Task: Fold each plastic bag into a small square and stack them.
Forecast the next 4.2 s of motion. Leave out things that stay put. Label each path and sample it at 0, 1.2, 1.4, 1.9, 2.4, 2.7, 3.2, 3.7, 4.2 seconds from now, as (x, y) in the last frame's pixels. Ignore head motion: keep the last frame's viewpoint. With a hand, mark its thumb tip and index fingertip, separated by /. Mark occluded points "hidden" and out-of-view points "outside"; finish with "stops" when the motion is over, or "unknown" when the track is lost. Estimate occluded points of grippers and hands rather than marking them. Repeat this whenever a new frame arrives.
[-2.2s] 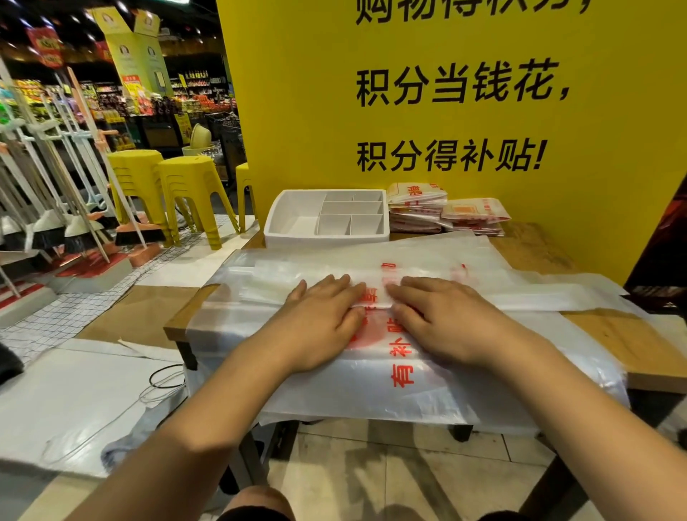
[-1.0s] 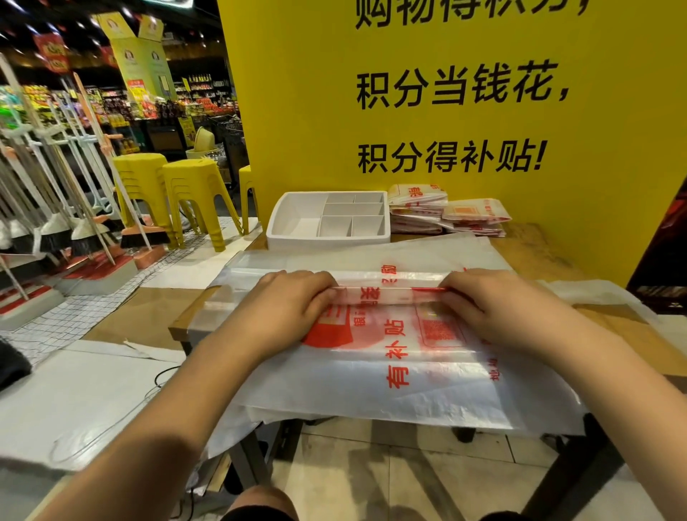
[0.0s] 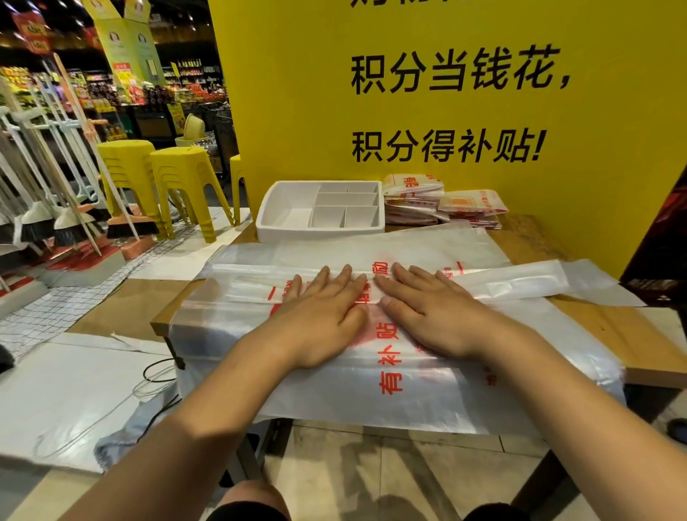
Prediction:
translucent plastic bag with red print: (392, 286) (389, 279) (398, 272) (417, 285) (395, 303) (395, 313) (398, 326) (391, 336) (384, 319)
left hand: (364, 303)/(366, 271) (337, 280)/(342, 269) (335, 272)/(337, 236) (369, 328)/(369, 304) (356, 430)/(385, 359) (362, 435)/(387, 347) (376, 410)/(405, 343) (390, 413)/(391, 396) (384, 400)/(382, 395)
right hand: (389, 295)/(379, 269) (424, 285)/(424, 274) (423, 271)/(434, 267) (404, 241)/(399, 244) (386, 275)/(413, 256) (389, 279)/(401, 265) (443, 390)/(408, 355) (424, 432)/(408, 398) (412, 391)/(409, 389)

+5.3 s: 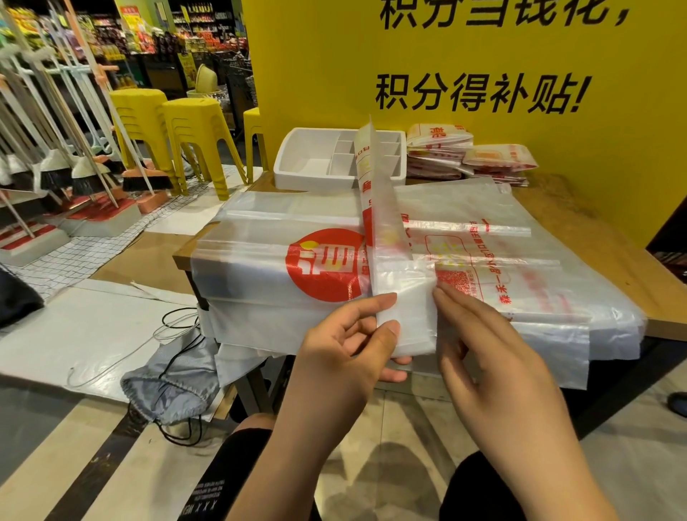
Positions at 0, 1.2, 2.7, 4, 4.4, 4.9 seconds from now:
translucent plastic bag with red print: (394, 258) (382, 261) (375, 234) (363, 231) (372, 227) (391, 243)
left hand: (393, 328)/(396, 299) (357, 322)/(384, 306) (363, 291)/(361, 280) (378, 283)/(364, 272) (396, 279)/(374, 251) (319, 254)/(345, 239)
right hand: (442, 349)/(437, 291) (440, 330)/(409, 291) (389, 277)/(391, 272) (381, 259)/(377, 224) (416, 254)/(383, 225) (397, 251)/(389, 236)

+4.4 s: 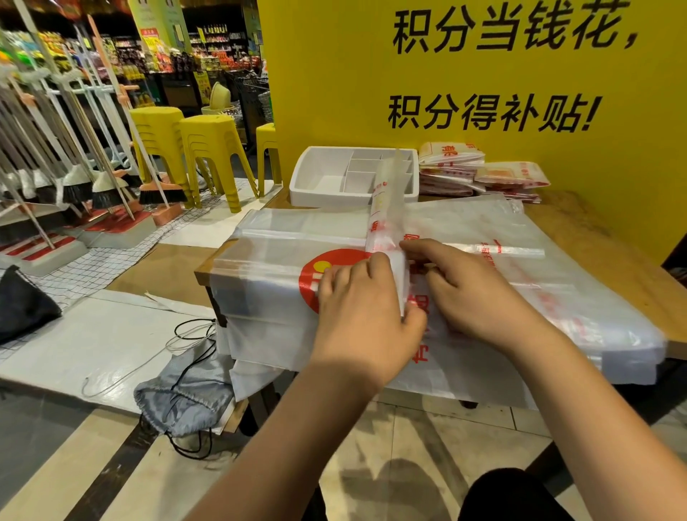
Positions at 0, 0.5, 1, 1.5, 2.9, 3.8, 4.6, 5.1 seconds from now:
translucent plastic bag with red print: (389, 245) (408, 261) (408, 265) (410, 265) (438, 260) (429, 254) (420, 256) (427, 258)
left hand: (413, 297)/(390, 268) (337, 271)/(362, 257) (376, 261)/(373, 244) (389, 275)/(385, 242) (392, 274)/(385, 241) (414, 333)/(401, 268) (375, 278)/(398, 259) (384, 262)/(401, 245)
right hand: (432, 272)/(399, 243) (413, 269)/(405, 253) (409, 257)/(415, 256) (420, 251)/(420, 247) (463, 256)/(456, 232) (429, 286)/(426, 260) (426, 322)/(416, 283) (446, 309)/(427, 287)

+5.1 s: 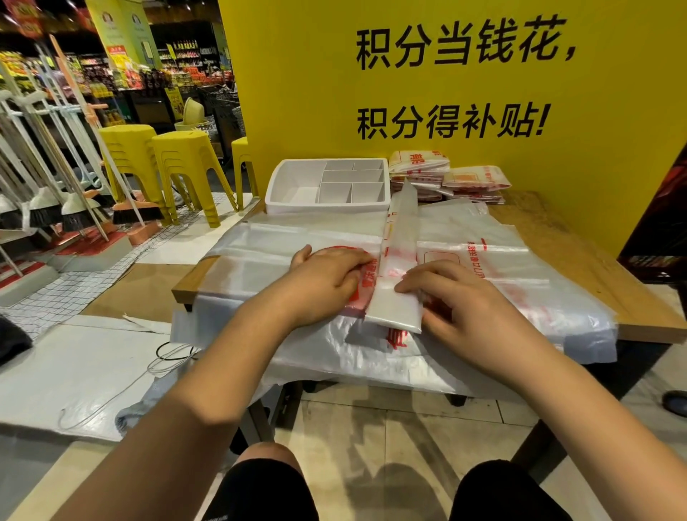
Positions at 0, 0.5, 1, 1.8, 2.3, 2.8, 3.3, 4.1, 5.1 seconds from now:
translucent plastic bag with red print: (397, 262) (405, 253) (411, 245) (401, 253) (405, 256) (398, 266) (409, 264) (407, 248) (386, 247)
left hand: (358, 269)/(374, 251) (386, 299)/(391, 280) (390, 269)/(388, 279) (389, 262)/(391, 261) (399, 276)/(394, 264) (399, 309)/(391, 254) (380, 283)/(388, 271) (387, 279)/(387, 272) (377, 260)/(379, 234)
right hand: (418, 309)/(399, 290) (422, 289)/(413, 280) (418, 271)/(416, 260) (410, 259)/(403, 249) (407, 272)/(409, 251) (406, 305)/(401, 256) (418, 280)/(406, 268) (413, 265)/(397, 252) (394, 240)/(397, 226)

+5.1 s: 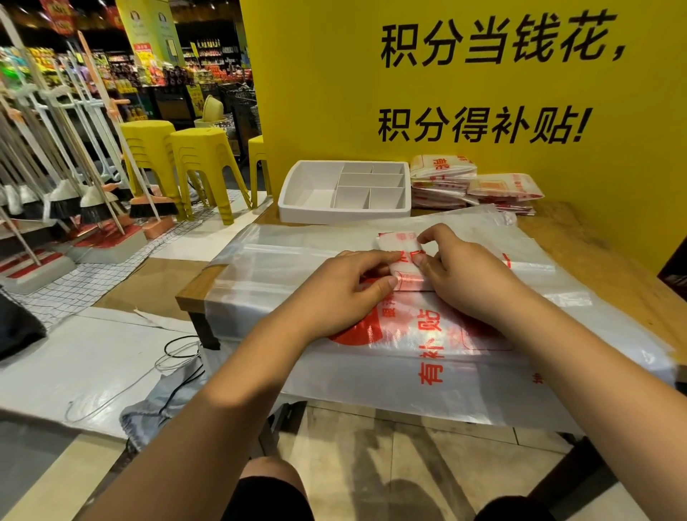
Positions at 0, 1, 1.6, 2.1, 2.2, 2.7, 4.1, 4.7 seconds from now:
translucent plastic bag with red print: (406, 261) (406, 267) (410, 261) (419, 256) (420, 259) (430, 273) (498, 181) (503, 176)
left hand: (397, 276)/(399, 247) (404, 272)/(393, 237) (384, 260)/(384, 254) (389, 264)/(394, 261) (390, 259)/(392, 257) (393, 262)/(408, 256) (415, 268)/(423, 245) (415, 270)/(419, 247)
right hand: (415, 253)/(419, 238) (411, 271)/(401, 239) (440, 247)/(442, 251) (426, 261)/(452, 249) (424, 263)/(447, 250) (423, 266)/(427, 242) (516, 171)/(540, 186) (485, 219)/(483, 211)

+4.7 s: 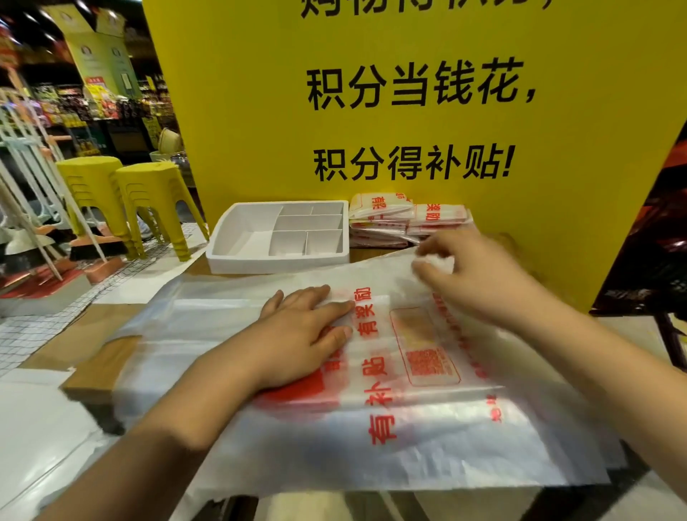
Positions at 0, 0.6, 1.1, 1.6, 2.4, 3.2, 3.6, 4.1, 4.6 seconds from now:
translucent plastic bag with red print: (372, 360) (365, 352) (356, 338) (349, 334) (353, 332) (382, 331) (357, 334) (344, 344) (338, 318)
left hand: (347, 327)/(354, 298) (299, 480)/(311, 380) (244, 405)/(280, 387) (141, 375)/(169, 342) (238, 386)/(267, 329) (278, 378)/(305, 341) (235, 393)/(272, 359) (208, 394)/(238, 376) (242, 310)/(242, 298)
right hand: (414, 268)/(414, 258) (375, 364)/(376, 330) (400, 419)/(380, 388) (419, 368)/(426, 355) (418, 376)/(428, 321) (447, 428)/(441, 367) (421, 402)/(407, 383) (421, 398)/(431, 390) (396, 319)/(412, 312)

